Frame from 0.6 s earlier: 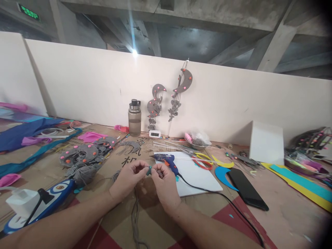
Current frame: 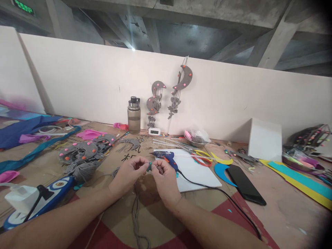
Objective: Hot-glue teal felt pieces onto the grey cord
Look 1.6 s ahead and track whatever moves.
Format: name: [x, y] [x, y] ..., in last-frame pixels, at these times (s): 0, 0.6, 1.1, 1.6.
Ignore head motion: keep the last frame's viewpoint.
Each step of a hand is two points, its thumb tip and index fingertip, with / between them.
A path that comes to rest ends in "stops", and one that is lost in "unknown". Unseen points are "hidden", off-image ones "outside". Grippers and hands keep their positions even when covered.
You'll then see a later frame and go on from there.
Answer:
teal felt star: [149, 167] [149, 164] [151, 163] [147, 160]
left hand: [150, 164]/[149, 167] [149, 162]/[148, 164] [150, 163]/[149, 164] [146, 158]/[145, 161]
right hand: [152, 165]/[152, 168] [153, 164]/[152, 164] [156, 162]/[153, 163] [152, 164]/[151, 159]

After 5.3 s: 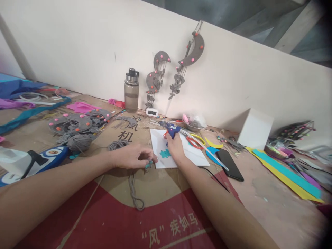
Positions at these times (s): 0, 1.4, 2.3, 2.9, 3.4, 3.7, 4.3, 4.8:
blue hot glue gun: [172, 129] [174, 129] [173, 122] [157, 127] [155, 129] stops
teal felt star: [148, 165] [153, 157] [141, 131] [133, 125] [135, 127] stops
grey cord: [133, 188] [133, 190] [134, 178] [137, 174] stops
left hand: [145, 164]/[147, 165] [151, 159]/[151, 160] [141, 130]/[139, 133] [133, 124]/[131, 128] [133, 126]/[131, 129] stops
right hand: [168, 134]/[169, 133] [171, 133]/[172, 132] [169, 129]/[171, 124] [155, 137]/[156, 134] stops

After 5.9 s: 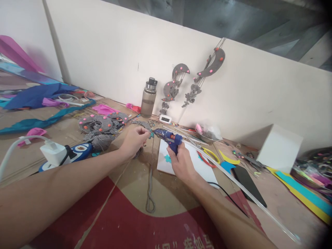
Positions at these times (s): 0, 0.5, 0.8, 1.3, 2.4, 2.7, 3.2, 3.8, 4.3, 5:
blue hot glue gun: [171, 138] [173, 137] [179, 134] [177, 143] [181, 144] stops
teal felt star: [152, 134] [151, 133] [151, 133] [156, 135] [161, 138] [163, 140] [163, 145] [161, 147] [162, 144] [164, 141]
grey cord: [150, 181] [150, 180] [150, 180] [150, 180] [161, 184] stops
left hand: [151, 134]/[148, 136] [151, 133]/[147, 136] [151, 132]/[147, 135] [156, 134]/[153, 137] [162, 139]/[157, 139] [166, 144]/[161, 140] [166, 141]/[166, 147] [164, 143]/[160, 145] [162, 143]/[160, 140] [166, 144]/[162, 142]
right hand: [170, 147]/[171, 141] [171, 146]/[172, 141] [178, 142]/[177, 142] [181, 146]/[184, 147] [168, 139]/[164, 145] [169, 138]/[165, 147] [167, 141]/[166, 151] [166, 144]/[167, 145] [168, 144]/[168, 148] [170, 141]/[170, 153]

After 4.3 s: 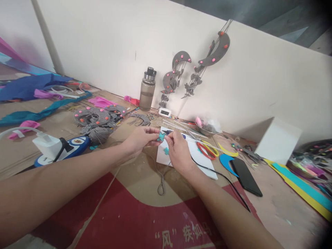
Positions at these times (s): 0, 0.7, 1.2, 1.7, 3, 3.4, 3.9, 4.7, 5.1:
left hand: [162, 136]/[159, 133] [165, 136]/[161, 135] [167, 138]/[164, 136] [168, 138]/[165, 137] [161, 140]/[156, 134] [166, 140]/[162, 133] [165, 136]/[162, 137] [163, 136]/[160, 138] [165, 137]/[162, 140]
right hand: [167, 136]/[167, 141] [169, 134]/[169, 146] [169, 134]/[170, 147] [169, 134]/[170, 147] [166, 137]/[164, 137] [168, 135]/[167, 137] [168, 135]/[166, 136] [167, 136]/[165, 136] [166, 138]/[167, 139]

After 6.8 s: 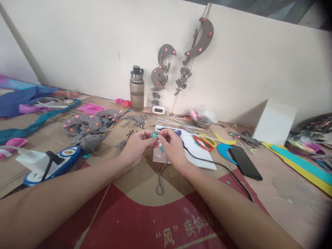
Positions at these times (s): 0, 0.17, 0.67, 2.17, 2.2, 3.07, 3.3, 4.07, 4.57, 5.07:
teal felt star: [155, 136] [155, 139] [156, 138] [155, 139] [155, 139] [157, 139] [157, 142] [144, 126] [141, 122] [143, 124]
grey cord: [159, 175] [159, 176] [160, 175] [159, 175] [159, 175] [159, 175] [159, 176] [157, 174] [122, 164] [131, 178]
left hand: [159, 138]/[156, 137] [157, 135]/[157, 137] [157, 135]/[155, 136] [156, 136]/[155, 139] [156, 136]/[155, 139] [156, 136]/[158, 137] [157, 140]/[158, 141] [144, 125]/[143, 127] [140, 122]/[139, 124] [143, 123]/[141, 126]
right hand: [159, 136]/[159, 135] [160, 136]/[159, 137] [160, 139]/[158, 140] [159, 135]/[163, 143] [159, 135]/[163, 143] [161, 136]/[161, 139] [159, 137]/[160, 141] [149, 146]/[146, 150] [110, 205]/[118, 203] [174, 131]/[178, 132]

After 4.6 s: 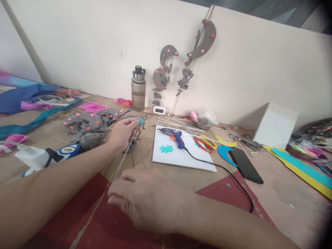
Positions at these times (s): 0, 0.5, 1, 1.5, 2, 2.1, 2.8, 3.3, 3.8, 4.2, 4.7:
blue hot glue gun: [174, 135] [171, 132] [176, 127] [170, 120] [165, 124] stops
grey cord: [121, 163] [130, 177] stops
right hand: [108, 204]/[116, 202] [175, 131]/[178, 133] [179, 137]/[180, 135] [167, 132]/[168, 126] [165, 135]/[165, 126] [164, 135]/[164, 126] stops

